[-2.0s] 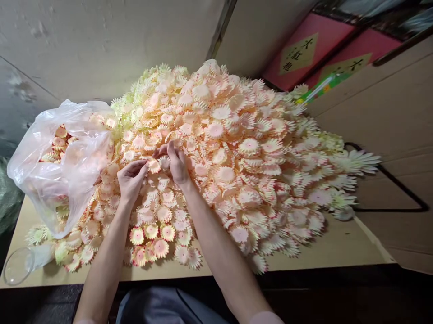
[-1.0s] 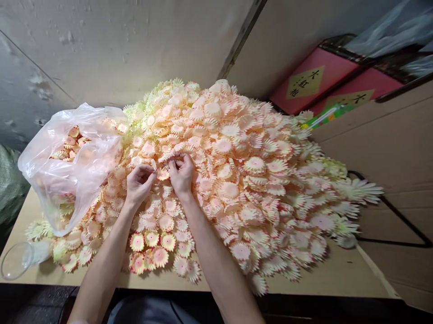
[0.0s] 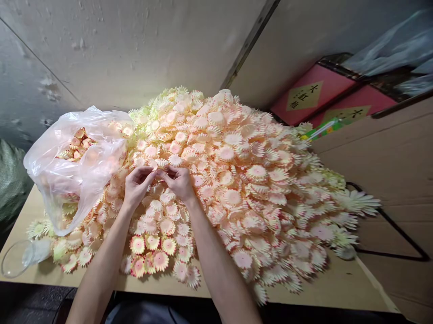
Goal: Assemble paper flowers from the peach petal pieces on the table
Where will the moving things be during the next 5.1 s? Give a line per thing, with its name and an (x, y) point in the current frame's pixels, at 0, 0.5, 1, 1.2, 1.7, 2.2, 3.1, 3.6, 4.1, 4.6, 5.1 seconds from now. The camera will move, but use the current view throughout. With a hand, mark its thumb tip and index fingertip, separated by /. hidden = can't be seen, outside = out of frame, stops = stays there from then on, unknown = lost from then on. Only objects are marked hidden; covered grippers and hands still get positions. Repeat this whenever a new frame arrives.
small stack of peach paper petals: (156, 170) (146, 169) (154, 173) (154, 171) (158, 172) (155, 170) (152, 173) (152, 175) (151, 171) stops
left hand: (156, 173)/(152, 171) (146, 169)/(141, 168) (153, 175)/(150, 173) (152, 174)/(151, 173) (158, 178)/(155, 173) (153, 174)/(152, 170) (151, 172)/(150, 175) (149, 170)/(145, 176) (146, 168)/(148, 171) (153, 173)/(149, 175) (151, 173)/(145, 168)
right hand: (158, 173)/(157, 170) (201, 155)/(181, 146) (161, 178)/(162, 164) (154, 177)/(156, 169) (159, 170)/(159, 171) (157, 174)/(157, 170) (154, 181)/(155, 175) (155, 180)/(156, 181) (157, 173)/(156, 175) (156, 174)/(159, 181) (152, 180)/(155, 184)

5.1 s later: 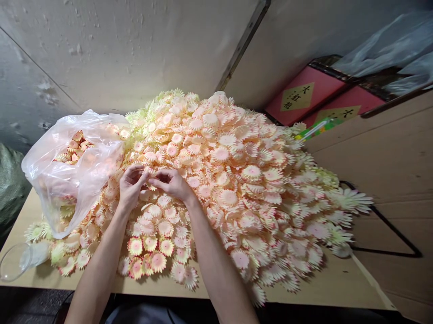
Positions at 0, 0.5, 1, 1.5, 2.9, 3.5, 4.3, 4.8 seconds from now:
left hand: (148, 174)/(143, 169) (151, 175)/(146, 167) (154, 179)/(143, 167) (157, 181)/(148, 172) (157, 179)/(154, 179) (150, 174)/(145, 171) (152, 178)/(148, 175) (146, 173)/(145, 167)
right hand: (149, 182)/(152, 185) (151, 177)/(152, 175) (154, 174)/(152, 173) (154, 175)/(156, 178) (165, 161)/(166, 171) (161, 169)/(166, 161) (172, 158)/(174, 162) (152, 175)/(154, 165)

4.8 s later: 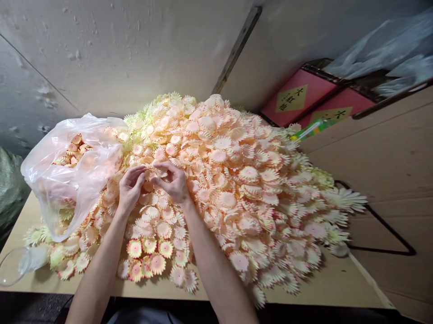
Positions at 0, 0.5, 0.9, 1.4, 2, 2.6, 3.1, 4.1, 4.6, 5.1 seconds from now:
small stack of peach paper petals: (148, 173) (148, 176) (149, 174) (150, 174) (152, 175) (153, 180) (153, 179) (150, 179) (149, 188) (151, 176)
peach paper petal: hidden hidden hidden hidden hidden hidden hidden (160, 178) (162, 190) hidden
left hand: (144, 175)/(144, 169) (148, 177)/(148, 175) (148, 176)/(148, 176) (147, 176)/(148, 176) (153, 180)/(149, 176) (157, 188)/(152, 176) (154, 185)/(152, 177) (155, 185)/(147, 178) (157, 190)/(150, 188) (149, 179)/(144, 176)
right hand: (150, 178)/(152, 168) (150, 181)/(156, 159) (154, 176)/(160, 159) (153, 178)/(154, 175) (152, 178)/(155, 181) (155, 175)/(158, 182) (155, 172)/(160, 184) (162, 166)/(162, 174) (179, 157)/(173, 166) (154, 176)/(155, 173)

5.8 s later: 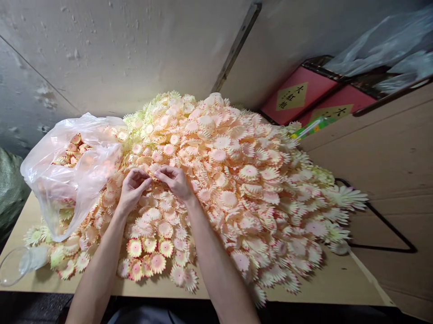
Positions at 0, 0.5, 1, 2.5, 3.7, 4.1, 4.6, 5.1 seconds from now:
right hand: (156, 173)/(155, 178) (156, 172)/(155, 178) (165, 164)/(163, 170) (163, 165)/(165, 172) (153, 178)/(152, 180) (153, 178)/(153, 179) (157, 173)/(157, 176) (162, 168)/(161, 171)

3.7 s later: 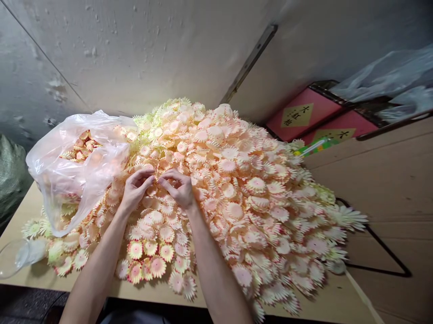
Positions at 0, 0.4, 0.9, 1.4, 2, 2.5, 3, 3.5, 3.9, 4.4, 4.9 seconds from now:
left hand: (154, 179)/(154, 173) (154, 179)/(153, 173) (154, 179)/(154, 174) (153, 179)/(159, 177) (153, 179)/(162, 179) (159, 181)/(158, 182) (160, 183)/(157, 183) (159, 183)/(155, 185) (161, 184)/(155, 187) (159, 181)/(154, 184) (157, 182)/(152, 186)
right hand: (160, 180)/(159, 182) (160, 180)/(159, 181) (164, 175)/(162, 178) (170, 171)/(167, 174) (164, 178)/(168, 172) (161, 184)/(171, 179) (163, 182)/(172, 180) (174, 170)/(182, 176) (174, 169)/(179, 176) (169, 172)/(170, 165) (175, 166)/(179, 169)

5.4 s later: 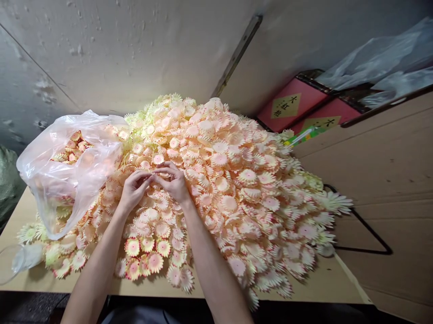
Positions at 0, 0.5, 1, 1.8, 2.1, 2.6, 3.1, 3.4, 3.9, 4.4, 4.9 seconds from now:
left hand: (152, 179)/(154, 177) (155, 182)/(155, 183) (147, 178)/(141, 178) (152, 179)/(148, 175) (149, 179)/(147, 174) (148, 180)/(149, 176) (152, 182)/(152, 175) (152, 181)/(150, 173) (152, 181)/(151, 175) (156, 184)/(149, 179) (150, 183)/(145, 179)
right hand: (152, 177)/(154, 174) (167, 164)/(171, 169) (171, 161)/(175, 166) (154, 175)/(154, 174) (150, 178)/(153, 170) (155, 174)/(155, 174) (155, 174)/(154, 177) (153, 176)/(154, 167) (160, 169)/(159, 174) (158, 170)/(157, 174) (167, 152)/(164, 159)

